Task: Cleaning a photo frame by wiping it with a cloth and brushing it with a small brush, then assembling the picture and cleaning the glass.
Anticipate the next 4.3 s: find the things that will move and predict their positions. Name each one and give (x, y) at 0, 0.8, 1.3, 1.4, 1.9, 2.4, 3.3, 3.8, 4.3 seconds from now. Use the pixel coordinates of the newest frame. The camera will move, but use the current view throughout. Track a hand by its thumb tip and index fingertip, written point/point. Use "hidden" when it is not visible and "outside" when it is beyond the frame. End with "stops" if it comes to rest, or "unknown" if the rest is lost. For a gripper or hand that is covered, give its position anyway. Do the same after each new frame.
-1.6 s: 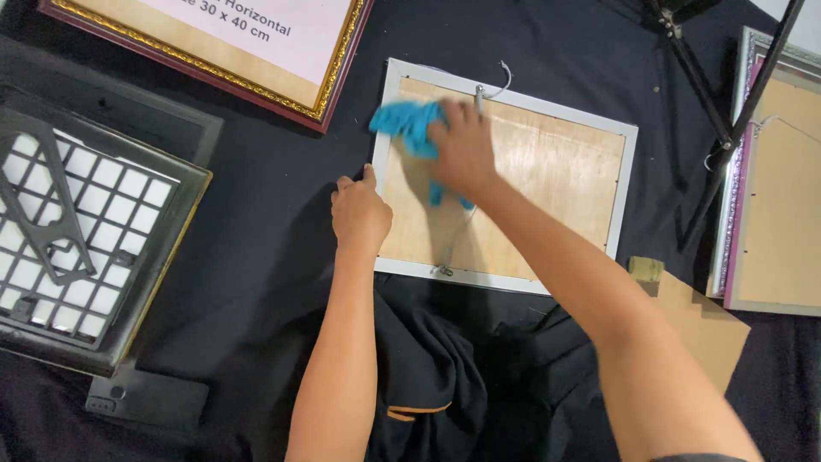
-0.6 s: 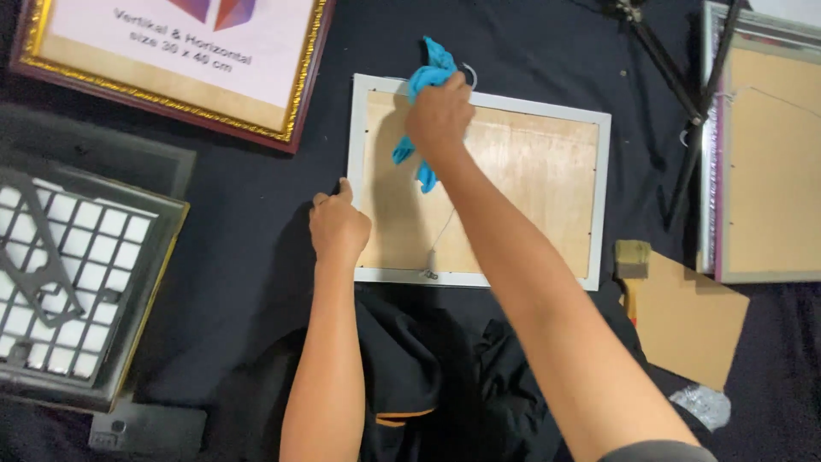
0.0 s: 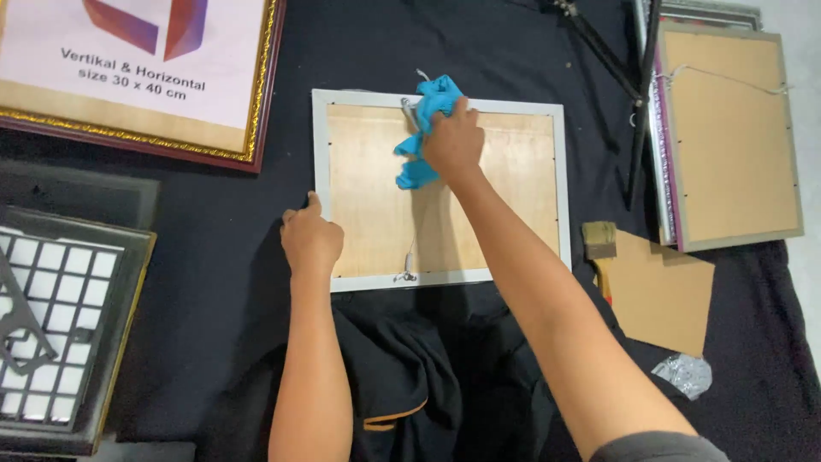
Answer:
blue cleaning cloth: (426, 118) (544, 111) (518, 152) (567, 132) (560, 242) (479, 307) (320, 318) (296, 266) (267, 204)
photo frame with red tulip picture: (441, 190) (439, 193) (437, 194) (436, 194) (428, 189) (435, 195) (429, 193) (422, 193) (428, 186)
left hand: (318, 231)/(313, 201) (325, 227)/(311, 198) (323, 229)/(310, 200) (322, 225)/(307, 192) (317, 226)/(305, 195) (318, 224)/(298, 195) (307, 214)/(290, 199) (291, 217)/(276, 201) (330, 243)/(326, 231)
right hand: (430, 137)/(439, 123) (506, 140)/(518, 129) (503, 183)/(497, 168) (550, 144)/(551, 134) (542, 255)/(533, 247) (478, 291)/(480, 280) (393, 303)/(385, 303) (365, 241)/(367, 223) (351, 223)/(352, 212)

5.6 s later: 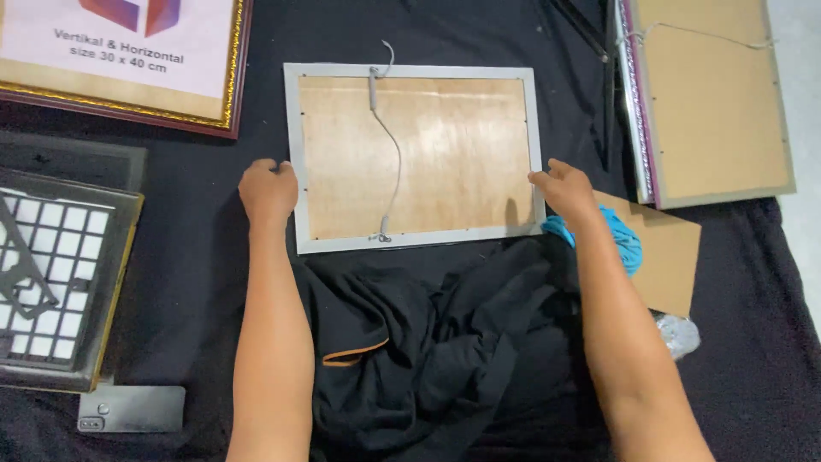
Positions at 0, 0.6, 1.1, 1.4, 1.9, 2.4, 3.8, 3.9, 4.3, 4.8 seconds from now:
blue cleaning cloth: (616, 240) (616, 240) (616, 240) (616, 240) (616, 240) (616, 240) (616, 240) (616, 240) (616, 240) (631, 249)
photo frame with red tulip picture: (414, 157) (417, 154) (418, 149) (424, 103) (428, 86) (422, 170) (407, 160) stops
left hand: (279, 164)/(270, 164) (314, 160)/(285, 165) (291, 146)/(281, 159) (291, 140)/(256, 133) (256, 126)/(250, 113) (217, 139)/(237, 135) (279, 156)/(267, 147) (279, 155)/(264, 150) (288, 147)/(273, 147) (275, 143)/(261, 143)
right hand: (532, 175)/(552, 165) (525, 168)/(544, 170) (541, 157)/(547, 162) (586, 131)/(578, 143) (655, 106)/(583, 116) (608, 128)/(591, 115) (547, 148)/(552, 135) (547, 147)/(550, 135) (547, 145)/(552, 139) (596, 194)/(602, 177)

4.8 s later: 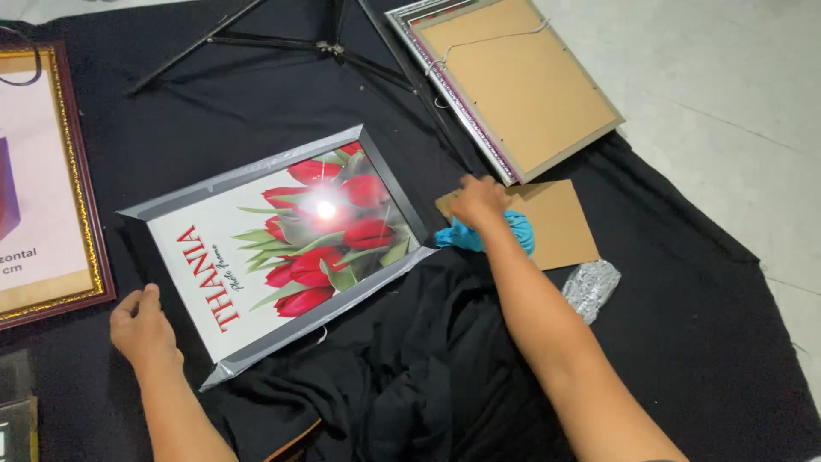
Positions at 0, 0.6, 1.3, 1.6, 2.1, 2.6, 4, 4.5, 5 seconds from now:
blue cleaning cloth: (503, 231) hidden (306, 280) (367, 222) (376, 141) (389, 127) (332, 229) (164, 274) (2, 311)
photo frame with red tulip picture: (280, 248) (280, 248) (290, 239) (281, 243) (282, 241) (281, 242) (295, 240) (297, 234) (279, 236)
left hand: (149, 286)/(139, 291) (227, 291)/(189, 273) (347, 295)/(341, 286) (391, 269)/(386, 250) (374, 194)/(377, 177) (366, 167)/(363, 148) (296, 294)/(282, 272) (207, 314)/(174, 316) (204, 320)/(172, 318)
right hand: (460, 198)/(461, 181) (496, 163)/(506, 164) (404, 199)/(398, 196) (383, 208)/(383, 222) (390, 231)/(392, 220) (394, 241)/(408, 207) (359, 256)/(344, 232) (337, 281)/(327, 255) (292, 255)/(286, 235)

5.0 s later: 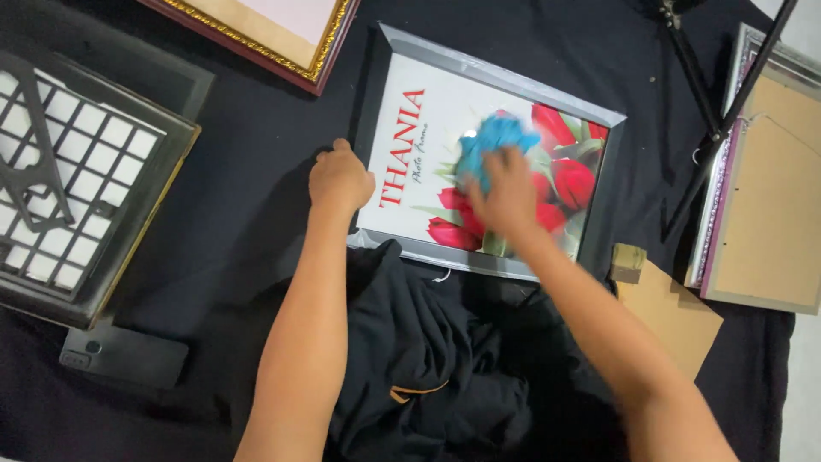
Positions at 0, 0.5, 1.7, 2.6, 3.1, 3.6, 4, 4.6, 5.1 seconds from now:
blue cleaning cloth: (493, 145) (466, 94) (392, 201) (413, 153) (407, 92) (406, 71) (492, 93) (426, 163) (585, 201)
left hand: (367, 177)/(338, 150) (362, 177)/(339, 150) (363, 169)/(336, 151) (353, 131)/(342, 158) (362, 148)/(343, 159) (362, 164)/(335, 149) stops
right hand: (470, 182)/(482, 160) (448, 122)/(452, 89) (396, 240)/(383, 217) (403, 194)/(395, 166) (389, 129)/(390, 90) (380, 110)/(384, 74) (478, 140)/(482, 109) (385, 186)/(381, 171) (554, 237)/(565, 210)

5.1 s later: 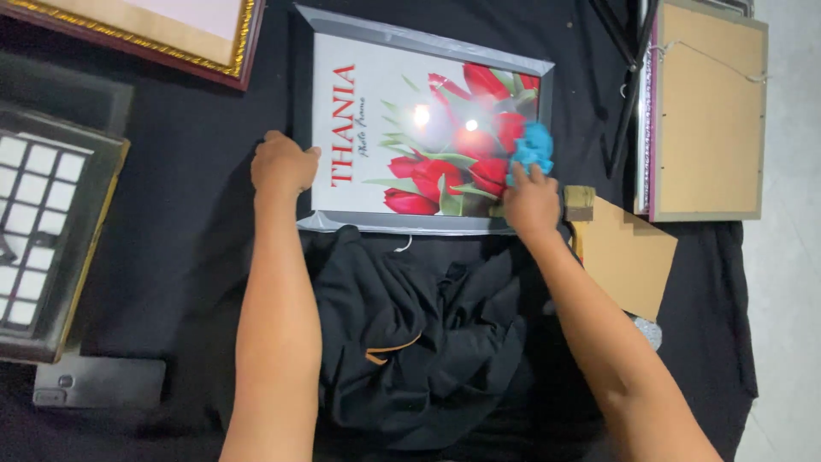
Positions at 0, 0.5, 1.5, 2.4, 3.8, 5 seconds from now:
blue cleaning cloth: (531, 151) (379, 161) (390, 134) (389, 155) (471, 72) (490, 223)
photo frame with red tulip picture: (423, 128) (422, 131) (421, 132) (425, 130) (424, 139) (490, 181)
left hand: (310, 150)/(268, 140) (311, 154)/(272, 142) (314, 155)/(276, 145) (309, 148)/(273, 138) (312, 156)/(273, 147) (462, 201)/(466, 214)
right hand: (510, 192)/(515, 164) (386, 195)/(371, 184) (390, 174)/(371, 162) (349, 178)/(333, 148) (453, 97)/(451, 88) (542, 197)/(537, 182)

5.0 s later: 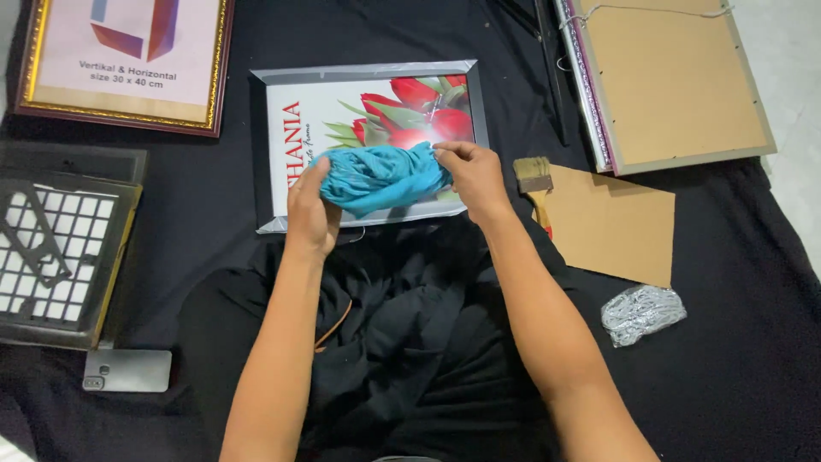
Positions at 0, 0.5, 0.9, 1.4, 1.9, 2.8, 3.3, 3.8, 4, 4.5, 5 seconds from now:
blue cleaning cloth: (380, 180) (304, 165) (151, 111) (224, 135) (228, 148) (376, 174) (290, 140) (393, 119) (393, 109) (276, 132) (391, 99)
left hand: (325, 156)/(333, 165) (281, 142)/(302, 142) (199, 114)/(199, 109) (295, 138)/(282, 158) (287, 196)/(273, 212) (438, 218)/(426, 219) (323, 159)/(311, 172) (455, 149)/(444, 149) (455, 114)/(441, 119) (286, 128)/(275, 144) (451, 114)/(437, 115)
right hand: (437, 154)/(434, 144) (393, 199)/(389, 189) (408, 209)/(417, 183) (407, 221)/(416, 187) (407, 221)/(417, 185) (465, 179)/(474, 156) (457, 159)/(478, 167) (462, 150)/(476, 169) (461, 152)/(477, 167) (459, 166)/(476, 168) (457, 185)/(473, 170)

